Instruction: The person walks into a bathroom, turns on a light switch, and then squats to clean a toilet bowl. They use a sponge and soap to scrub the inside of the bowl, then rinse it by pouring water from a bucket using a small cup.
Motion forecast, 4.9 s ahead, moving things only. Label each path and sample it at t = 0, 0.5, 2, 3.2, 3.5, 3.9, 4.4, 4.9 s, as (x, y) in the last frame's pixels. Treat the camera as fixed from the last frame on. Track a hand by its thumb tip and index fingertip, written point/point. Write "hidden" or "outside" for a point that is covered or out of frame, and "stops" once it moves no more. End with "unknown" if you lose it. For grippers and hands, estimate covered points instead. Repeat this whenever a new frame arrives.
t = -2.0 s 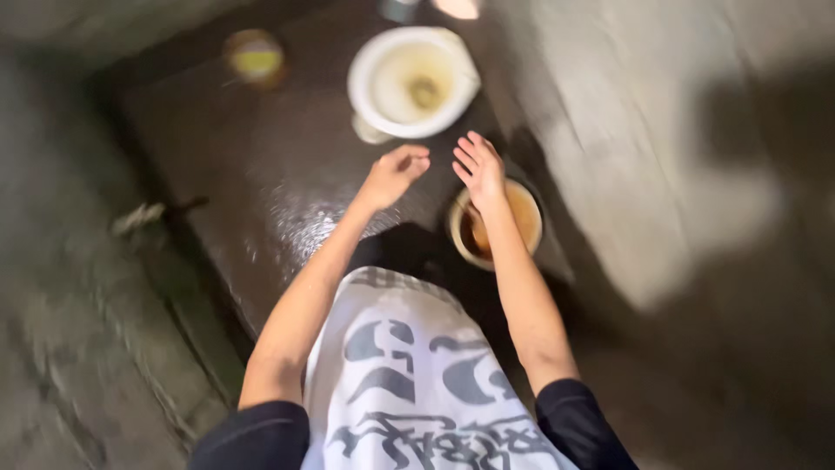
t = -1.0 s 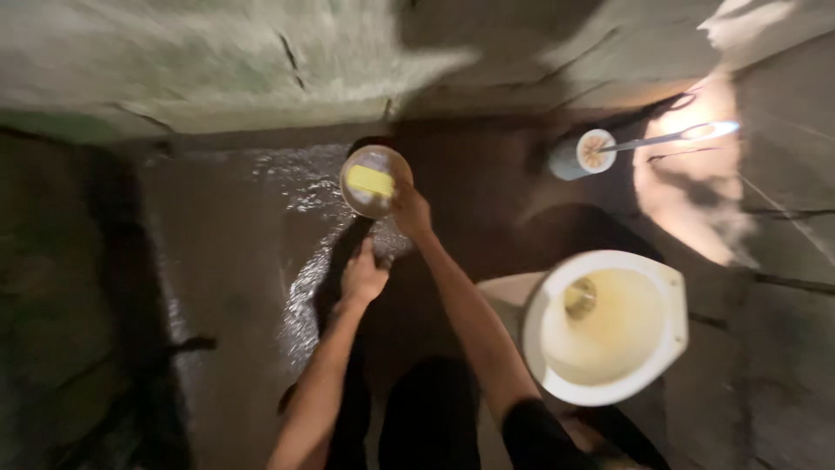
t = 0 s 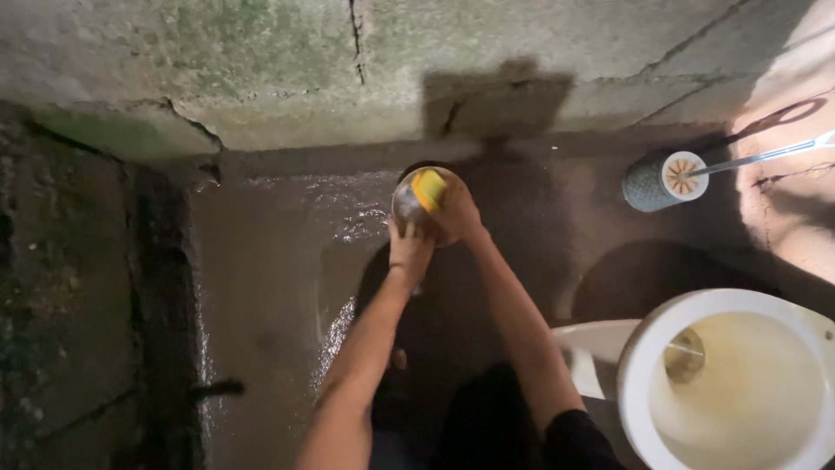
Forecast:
yellow sponge: (428, 189) hidden hidden (654, 363) (687, 363) (654, 349) (649, 349) (628, 322)
tan plastic dipper of soapy water: (429, 205) (449, 270) (474, 348) stops
left hand: (428, 244)/(430, 232) (441, 320)/(442, 320) (450, 426)/(446, 387) (540, 346)/(544, 345) (585, 341)/(603, 330) (603, 342)/(609, 320) (636, 369)/(605, 322) (620, 381)/(596, 317)
right hand: (423, 213)/(430, 186) (440, 292)/(441, 273) (458, 334)/(460, 326) (619, 374)/(655, 337) (661, 372)/(681, 338) (633, 354)/(665, 326) (629, 342)/(660, 314) (617, 311)/(654, 295)

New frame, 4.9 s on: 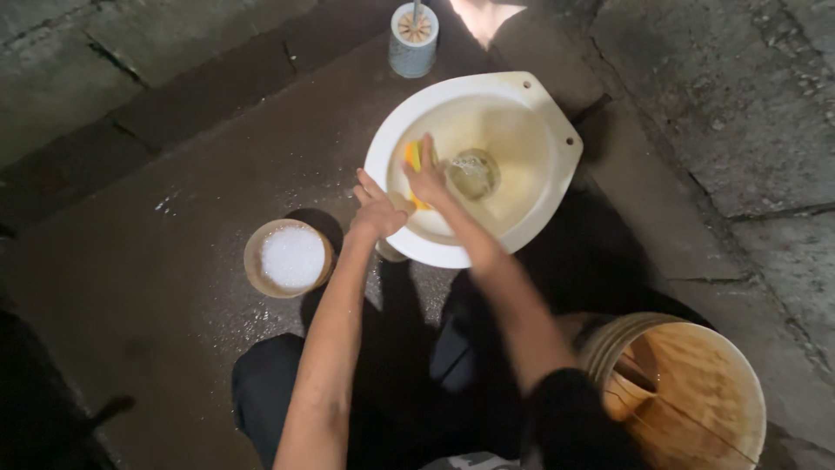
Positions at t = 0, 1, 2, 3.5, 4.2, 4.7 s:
yellow sponge: (417, 170) (417, 164) (279, 239) (395, 170) (418, 164) (407, 175)
left hand: (402, 215)/(355, 173) (404, 207)/(356, 174) (226, 275)/(217, 259) (389, 189)/(361, 169) (397, 200)/(357, 168) (398, 199)/(360, 168)
right hand: (404, 165)/(430, 136) (402, 160)/(430, 134) (292, 260)/(292, 242) (393, 186)/(406, 140) (396, 174)/(431, 139) (396, 189)/(416, 149)

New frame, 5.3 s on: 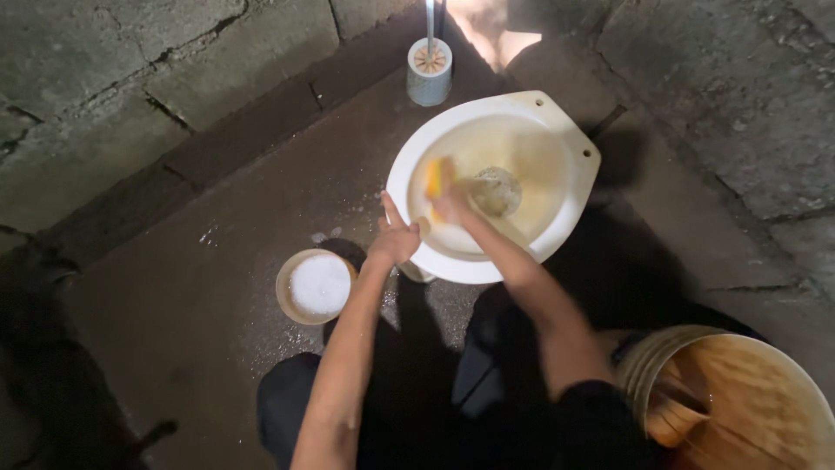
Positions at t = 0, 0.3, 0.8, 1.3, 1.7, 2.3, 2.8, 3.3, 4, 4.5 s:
yellow sponge: (437, 184) (434, 219) (438, 230) (420, 208) (439, 130) (407, 165) (425, 217) (377, 231) (380, 287) (321, 274)
left hand: (415, 223)/(377, 193) (415, 222)/(393, 188) (413, 223)/(390, 189) (420, 225)/(413, 195) (419, 226)/(389, 189) (421, 227)/(376, 191) (419, 229)/(381, 195) (346, 236)/(361, 230) (306, 236)/(370, 223) (161, 293)/(205, 251)
right hand: (425, 188)/(454, 155) (433, 232)/(431, 189) (438, 249)/(427, 202) (417, 223)/(427, 174) (451, 153)/(442, 110) (427, 184)/(421, 157) (431, 241)/(412, 196) (378, 261)/(366, 229) (389, 304)/(363, 282) (316, 291)/(326, 259)

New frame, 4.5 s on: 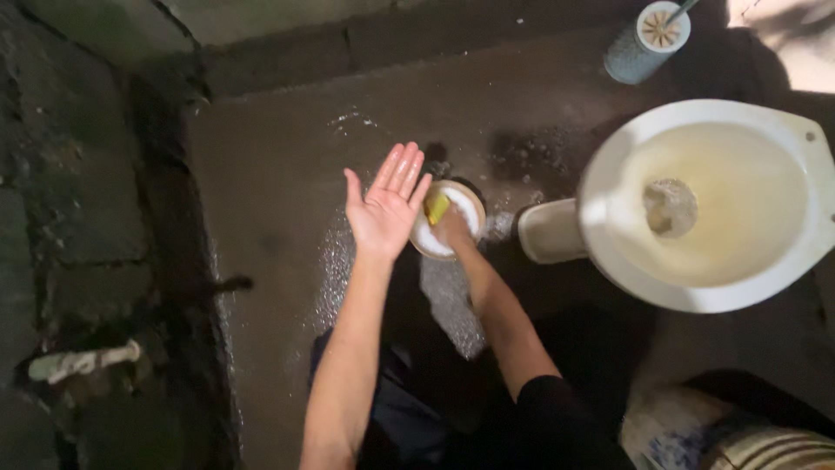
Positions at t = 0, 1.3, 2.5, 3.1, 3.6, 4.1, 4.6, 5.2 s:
yellow sponge: (438, 209) (749, 289) (631, 299) (609, 221) (627, 220) (631, 194) (608, 171) (619, 189)
left hand: (345, 169)/(401, 146) (677, 296)/(665, 273) (591, 241)/(600, 233) (600, 210)/(608, 163) (600, 202)/(606, 156) (598, 199)/(604, 161) (596, 193)/(606, 161) (596, 192)/(600, 159)
right hand: (428, 223)/(449, 197) (749, 288)/(764, 263) (622, 320)/(611, 299) (604, 225)/(613, 198) (613, 217)/(623, 186) (616, 198)/(640, 170) (612, 157)/(644, 148) (605, 184)/(643, 153)

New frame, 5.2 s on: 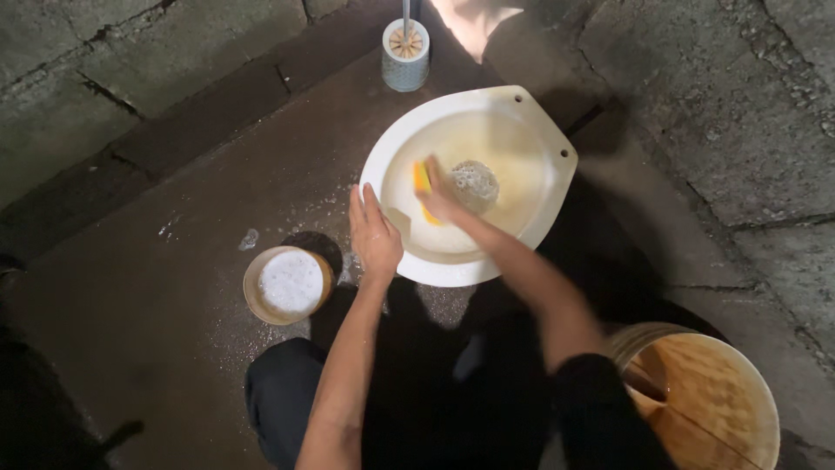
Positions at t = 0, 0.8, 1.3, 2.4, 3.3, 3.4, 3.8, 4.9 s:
yellow sponge: (427, 188) (346, 215) (366, 265) (330, 235) (558, 150) (562, 119) (556, 125) (481, 101)
left hand: (379, 211)/(366, 184) (334, 225)/(359, 222) (326, 231)/(357, 231) (282, 254)/(289, 245) (552, 210)/(536, 178) (554, 212)/(540, 179) (523, 206)/(525, 176) (395, 181)/(384, 120)
right hand: (413, 190)/(431, 150) (353, 256)/(363, 205) (369, 284)/(349, 263) (339, 258)/(333, 215) (547, 173)/(540, 143) (549, 141)/(546, 113) (540, 148)/(535, 119) (469, 128)/(481, 100)

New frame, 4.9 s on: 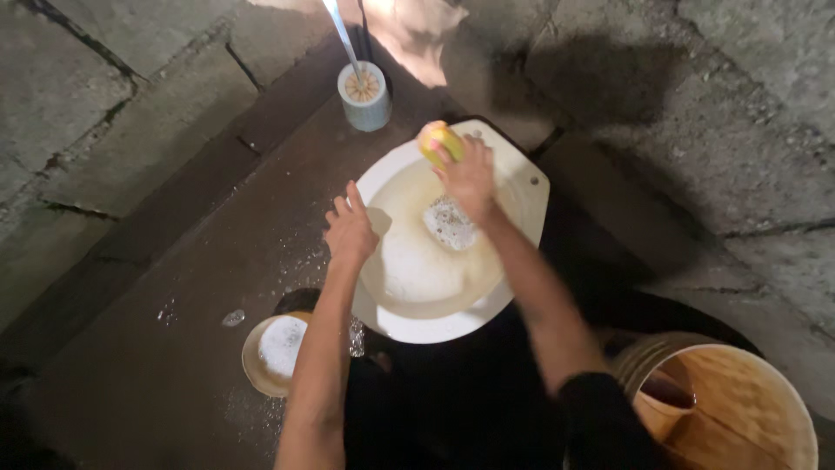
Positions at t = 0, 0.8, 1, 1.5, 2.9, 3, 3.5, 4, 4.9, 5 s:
yellow sponge: (441, 144) (424, 177) (429, 181) (447, 265) (305, 348) (296, 338) (267, 347) (363, 299) (372, 298) (381, 298)
left hand: (370, 238)/(347, 182) (371, 234)/(350, 182) (369, 234)/(348, 180) (374, 234)/(349, 178) (244, 371)/(231, 355) (247, 380)/(233, 364) (253, 391)/(242, 374) (344, 371)/(330, 352) (351, 338)/(348, 323) (347, 337)/(348, 323)
right hand: (434, 171)/(440, 143) (432, 167)/(461, 182) (430, 165)/(461, 183) (448, 289)/(436, 265) (298, 356)/(294, 327) (294, 349)/(289, 325) (280, 341)/(270, 332) (379, 324)/(364, 308) (391, 316)/(368, 304) (404, 316)/(380, 303)

